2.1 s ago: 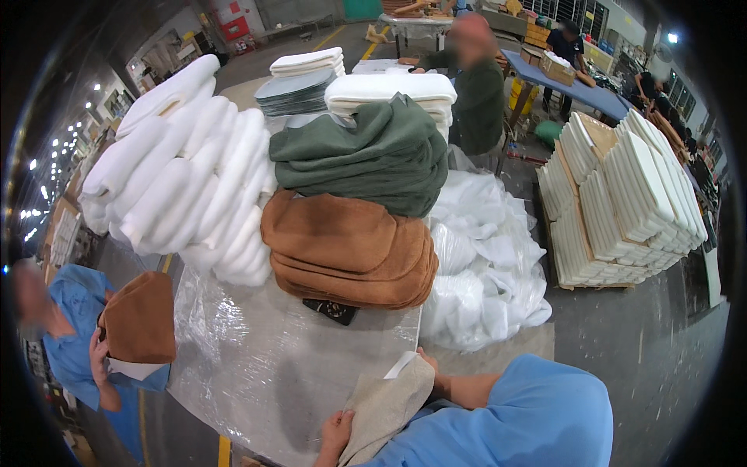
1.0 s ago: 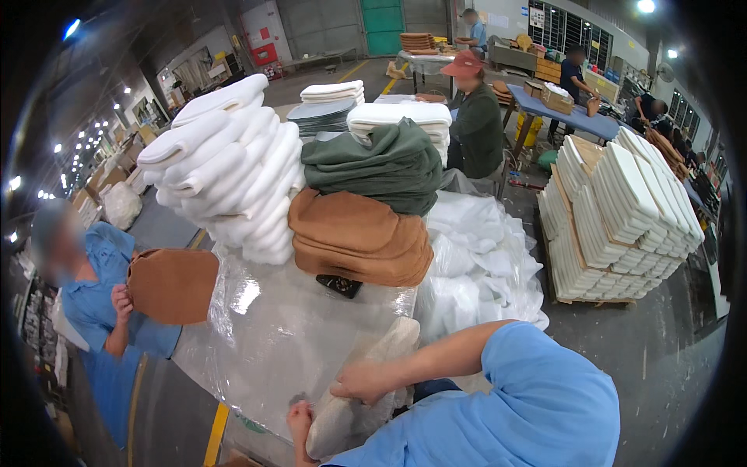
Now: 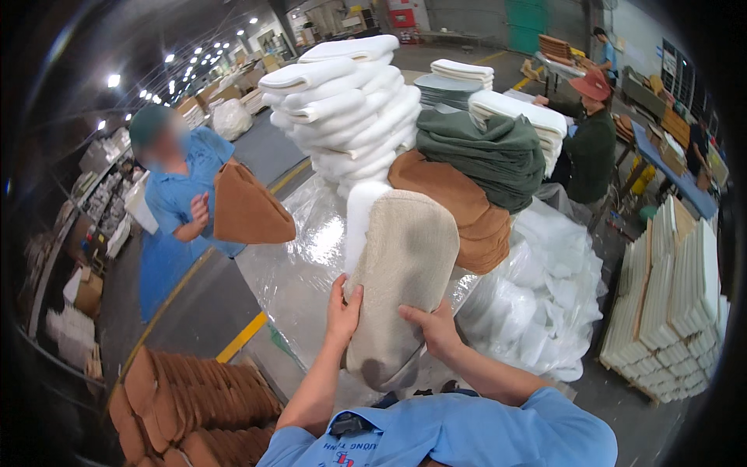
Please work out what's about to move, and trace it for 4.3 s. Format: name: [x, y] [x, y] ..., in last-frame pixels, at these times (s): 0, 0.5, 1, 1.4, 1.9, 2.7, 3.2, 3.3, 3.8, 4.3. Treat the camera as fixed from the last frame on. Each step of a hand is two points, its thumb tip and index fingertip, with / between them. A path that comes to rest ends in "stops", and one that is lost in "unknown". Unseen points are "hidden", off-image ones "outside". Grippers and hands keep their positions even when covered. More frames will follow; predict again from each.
beige fabric-covered cushion: [397, 286] [350, 349] [365, 358] [366, 365] [382, 387] [392, 392] [395, 393] [398, 389] [393, 395] [392, 397]
left hand: [359, 287]/[345, 275] [352, 345]/[360, 348] [362, 358]/[370, 352] [370, 356]/[372, 360] [399, 360]/[399, 363] [408, 350]/[406, 351] [417, 357]/[412, 359] [418, 354]/[413, 355] [411, 354]/[411, 354] [408, 362]/[410, 361]
right hand: [401, 310]/[410, 288] [335, 371]/[350, 357] [356, 375]/[364, 367] [442, 363]/[432, 361] [448, 367]/[426, 357] [443, 369]/[424, 366] [447, 340]/[448, 343] [437, 350]/[440, 352] [429, 351]/[426, 351] [423, 366]/[417, 365]

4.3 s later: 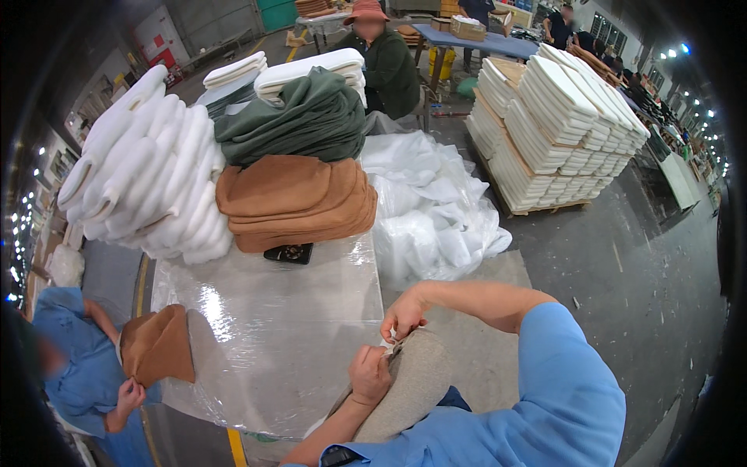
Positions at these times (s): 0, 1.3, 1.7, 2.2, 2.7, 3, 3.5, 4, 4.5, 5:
left hand: [385, 354]/[386, 351] [383, 344]/[380, 351] [387, 336]/[381, 342] [395, 331]/[391, 335] [397, 334]/[393, 337] [393, 339]/[393, 336] [395, 343]/[395, 335] [413, 334]/[409, 334] [419, 337]/[413, 342] [420, 334]/[413, 340]
right hand: [399, 345]/[393, 348] [413, 349]/[404, 353] [405, 341]/[398, 346] [422, 355]/[415, 359] [407, 355]/[402, 360] [418, 319]/[418, 321] [405, 329]/[410, 330] [417, 329]/[424, 329] [426, 333]/[428, 337] [426, 332]/[430, 336]

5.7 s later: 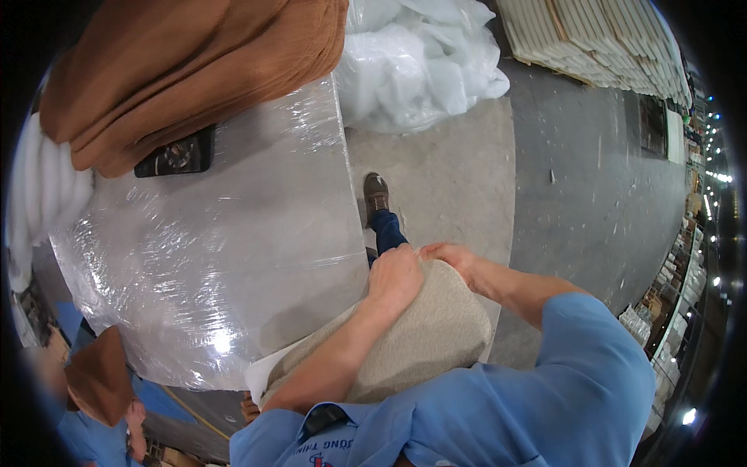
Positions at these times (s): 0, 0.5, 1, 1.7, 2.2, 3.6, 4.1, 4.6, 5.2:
beige fabric-covered cushion: [403, 341] [397, 340] [396, 341] [386, 344] [389, 340] [362, 347] [349, 325] [236, 325] [336, 362]
left hand: [416, 252]/[405, 261] [418, 257]/[405, 264] [425, 246]/[421, 230] [416, 262]/[402, 237] [414, 256]/[404, 257] [423, 269]/[413, 256] [292, 407]/[280, 388] [263, 393]/[238, 360] [334, 403]/[291, 369]
right hand: [416, 252]/[414, 257] [416, 252]/[411, 258] [418, 250]/[407, 259] [442, 274]/[420, 280] [427, 262]/[406, 268] [419, 251]/[407, 254] [420, 268]/[406, 245] [375, 316]/[366, 267] [380, 301]/[381, 302]

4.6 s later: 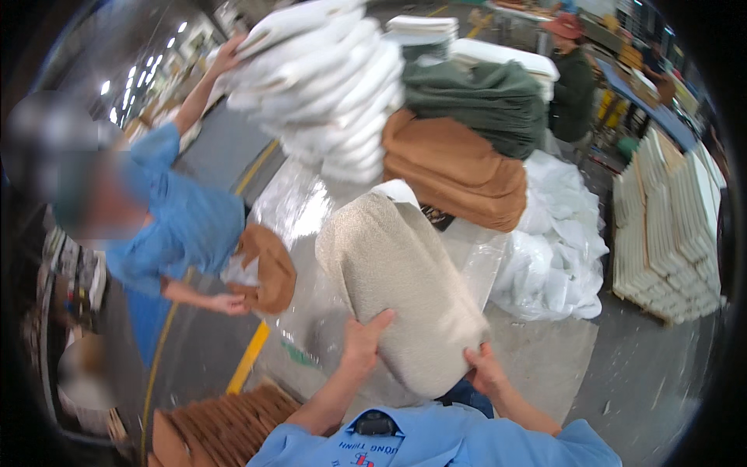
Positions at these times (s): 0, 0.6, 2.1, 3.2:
beige fabric-covered cushion: [403, 290] [424, 357] stops
left hand: [392, 317]/[383, 304] [407, 371]/[407, 330] [475, 349]/[472, 344] [479, 347]/[480, 341]
right hand: [464, 349]/[471, 330] [467, 351]/[465, 355] stops

